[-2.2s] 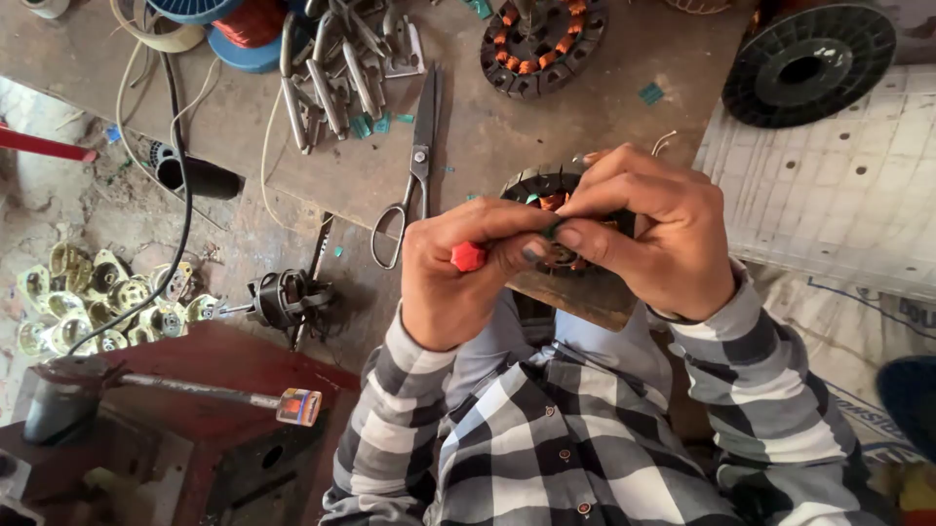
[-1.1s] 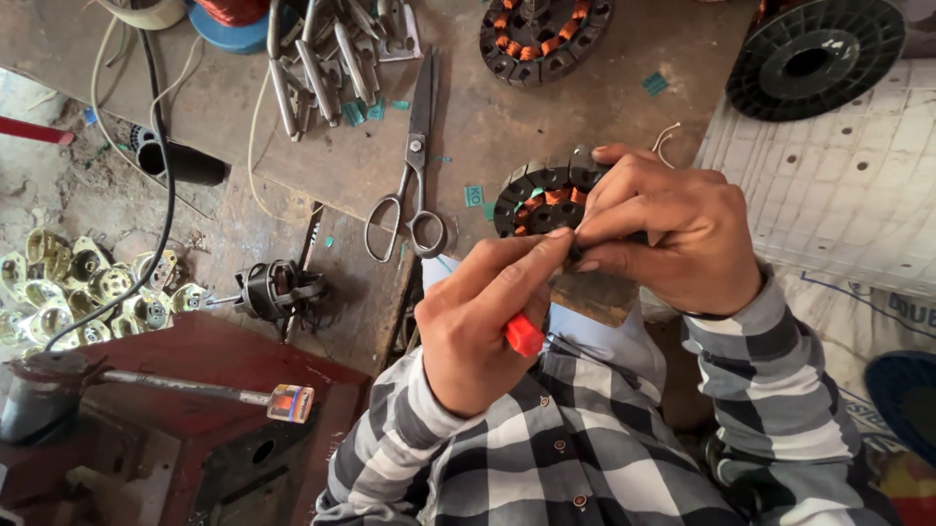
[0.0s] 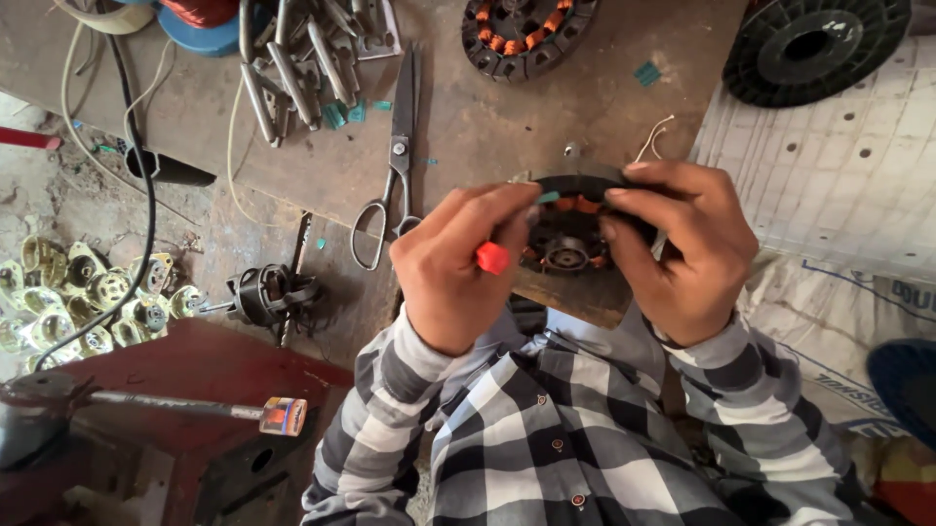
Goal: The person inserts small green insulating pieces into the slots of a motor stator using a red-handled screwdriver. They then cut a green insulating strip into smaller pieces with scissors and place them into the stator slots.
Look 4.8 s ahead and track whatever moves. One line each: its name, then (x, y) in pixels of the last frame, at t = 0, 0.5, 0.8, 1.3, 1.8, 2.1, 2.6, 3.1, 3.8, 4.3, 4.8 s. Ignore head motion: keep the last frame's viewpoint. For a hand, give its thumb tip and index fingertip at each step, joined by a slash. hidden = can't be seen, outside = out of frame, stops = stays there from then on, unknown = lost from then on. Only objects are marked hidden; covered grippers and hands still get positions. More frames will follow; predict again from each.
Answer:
black motor stator with copper coils and shaft: (573, 222) (582, 211) (588, 209) (593, 209) (586, 206) (588, 207) (582, 201) (582, 198) (591, 204) (580, 214) (577, 222)
red-handled screwdriver: (491, 259) (540, 254) (549, 255) (578, 258) (603, 260) (529, 223) (521, 224) (525, 219) (538, 213) (520, 186) (523, 176)
small green insulating piece: (548, 197) (589, 191) (593, 190) (592, 191) (591, 191) (591, 191) (582, 191) (586, 190) (598, 191) hidden hidden
left hand: (522, 210)/(524, 180) (565, 206)/(573, 176) (570, 210)/(579, 177) (576, 255)/(602, 181) (583, 243)/(598, 195) (568, 205)/(572, 173) (567, 205)/(571, 177) (566, 203)/(567, 175) (583, 199)/(573, 186) (571, 194)/(566, 150) (575, 190)/(560, 151)
right hand: (611, 214)/(624, 191) (606, 217)/(622, 198) (608, 216)/(621, 196) (602, 220)/(611, 196) (593, 220)/(611, 200) (603, 210)/(620, 182) (594, 205)/(603, 182) (600, 202)/(610, 181) (608, 202)/(622, 187) (599, 199)/(611, 164) (597, 198)/(615, 165)

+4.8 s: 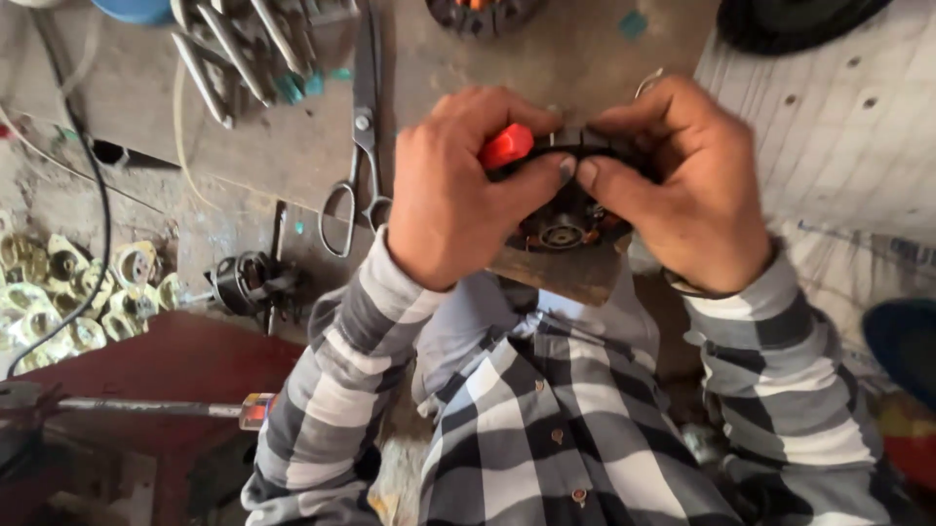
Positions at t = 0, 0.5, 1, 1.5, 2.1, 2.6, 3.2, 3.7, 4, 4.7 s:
red-handled screwdriver: (503, 148) (528, 216) (492, 293) (545, 276) (539, 291) (538, 287) (532, 291) (535, 291) (533, 293) (550, 297)
left hand: (560, 160)/(542, 117) (553, 207)/(581, 162) (482, 444)/(526, 313) (547, 363)/(576, 303) (575, 446)/(546, 331) (578, 380)/(543, 323) (561, 385)/(546, 334) (553, 396)/(553, 330) (548, 403)/(550, 335) (591, 378)/(565, 328)
right hand: (587, 167)/(605, 129) (617, 137)/(581, 131) (616, 131)/(583, 126) (620, 132)/(585, 127) (617, 133)/(583, 132) (612, 137)/(579, 135) (609, 138)/(578, 136) (606, 144)/(576, 141) (603, 147)/(575, 140) (612, 148)/(581, 144)

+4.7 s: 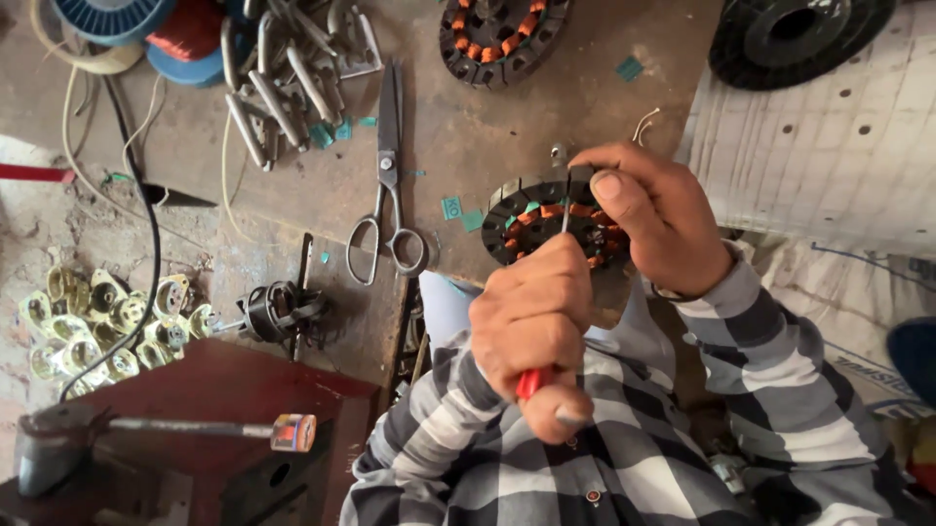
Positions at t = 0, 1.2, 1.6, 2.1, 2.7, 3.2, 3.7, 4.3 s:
black motor stator with copper coils and shaft: (557, 226) (569, 322) (567, 328) (581, 330) (581, 333) (613, 317) (615, 328) (640, 322)
red-handled screwdriver: (544, 324) (503, 394) (506, 402) (515, 412) (528, 416) (545, 385) (557, 418) (551, 393)
left hand: (579, 401)/(561, 352) (565, 369)/(547, 343) (564, 375)/(544, 352) (573, 388)/(550, 361) (588, 387)/(560, 359) (607, 357)/(584, 313) (613, 383)/(596, 355) (606, 375)/(601, 331)
right hand: (606, 178)/(579, 173) (599, 389)/(619, 347) (599, 400)/(617, 353) (634, 377)/(614, 336) (615, 418)/(611, 342) (636, 363)/(647, 314) (661, 404)/(658, 359) (684, 386)/(681, 347)

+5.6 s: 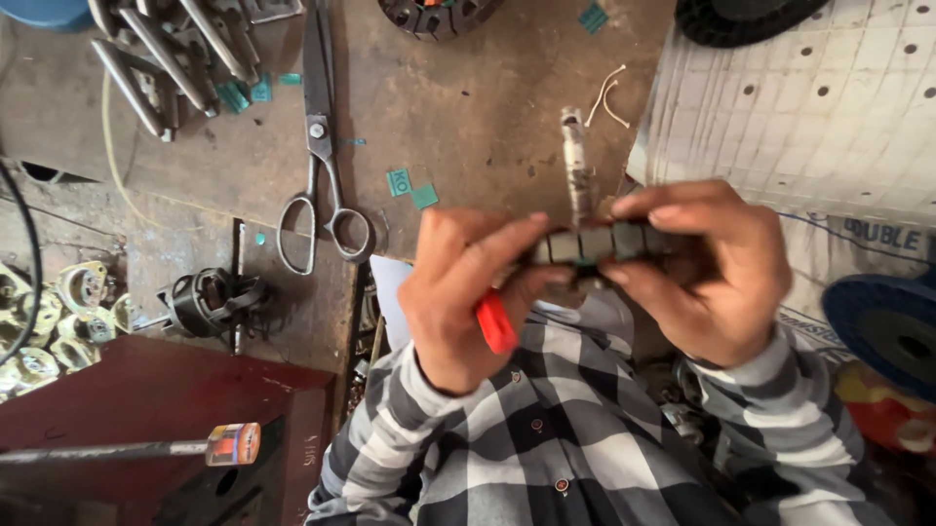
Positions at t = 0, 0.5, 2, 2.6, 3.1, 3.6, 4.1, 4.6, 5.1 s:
black motor stator with copper coils and shaft: (589, 244) (572, 226) (579, 253) (575, 256) (575, 263) (576, 216) (558, 179) stops
red-handled screwdriver: (488, 311) (491, 325) (498, 313) (495, 325) (492, 322) (441, 352) (485, 340) (512, 326) (518, 337)
small green insulating piece: (585, 263) (579, 241) (589, 272) hidden hidden (580, 226) (552, 163) stops
left hand: (562, 277)/(537, 220) (550, 267)/(532, 248) (575, 286)/(567, 274) (571, 282)/(532, 269) (572, 284)/(546, 239) (560, 297)/(515, 235) (545, 396)/(543, 343) (554, 476)/(585, 335) (576, 414)/(545, 342)
right hand: (625, 263)/(666, 206) (580, 240)/(616, 222) (596, 251)/(620, 260) (601, 284)/(631, 242) (598, 288)/(613, 238) (603, 232)/(594, 185) (590, 146)/(570, 125) (577, 165)/(573, 132) (568, 164)/(571, 129)

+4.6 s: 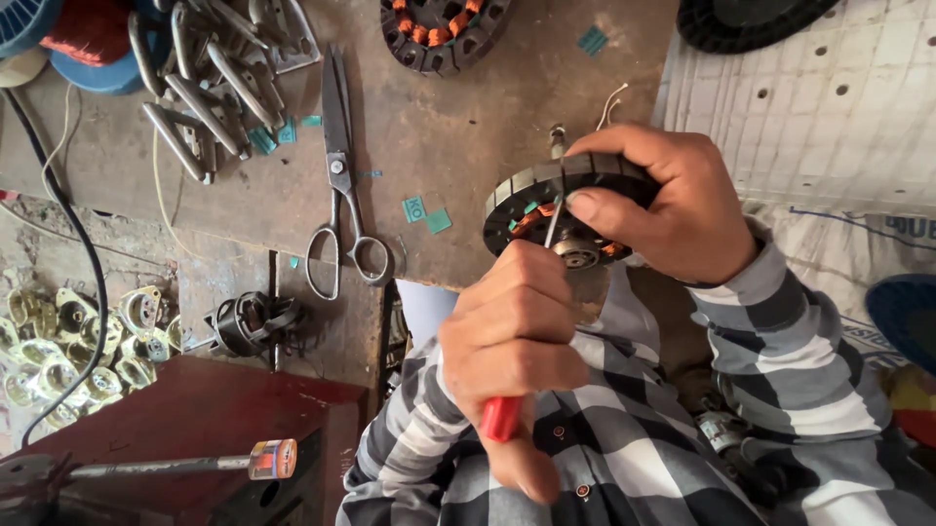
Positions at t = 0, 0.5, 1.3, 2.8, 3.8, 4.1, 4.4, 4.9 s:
black motor stator with copper coils and shaft: (567, 212) (561, 214) (562, 206) (569, 318) (543, 209) (544, 207) (539, 210) (535, 194)
red-handled screwdriver: (515, 358) (531, 367) (523, 351) (495, 397) (400, 346) (433, 313) (477, 305) (503, 289)
left hand: (555, 503)/(586, 364) (579, 442)/(550, 371) (568, 458)/(564, 354) (547, 375)/(536, 358) (412, 343)/(406, 333) (450, 323)/(435, 306) (494, 320)/(475, 295) (532, 297)/(504, 279)
right hand: (580, 196)/(576, 164) (571, 196)/(573, 162) (578, 192)/(567, 156) (573, 247)/(557, 215) (564, 228)/(572, 180) (575, 211)/(577, 194) (611, 182)/(606, 140) (598, 231)/(610, 179)

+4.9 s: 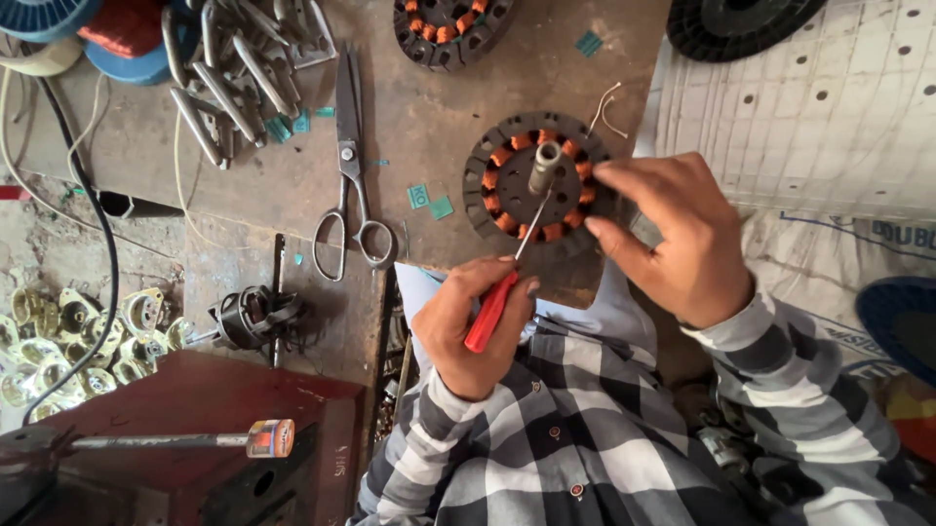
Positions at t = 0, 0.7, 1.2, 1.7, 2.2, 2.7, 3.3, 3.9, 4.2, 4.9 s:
red-handled screwdriver: (505, 285) (565, 397) (418, 209) (394, 197) stops
left hand: (531, 284)/(505, 263) (570, 410)/(559, 365) (443, 213)/(401, 183) (453, 229)/(430, 203) (448, 240)/(433, 230) (446, 259)/(425, 253) (488, 260)/(474, 245) (557, 258)/(556, 210) (563, 259)/(571, 239) (353, 263)/(358, 250)
right hand: (596, 223)/(608, 171) (564, 228)/(573, 194) (624, 219)/(610, 218) (527, 301)/(529, 258) (457, 430)/(489, 411) (458, 476)/(506, 464) (623, 276)/(630, 248) (558, 276)/(558, 245) (578, 239)/(599, 160) (557, 254)/(587, 180)

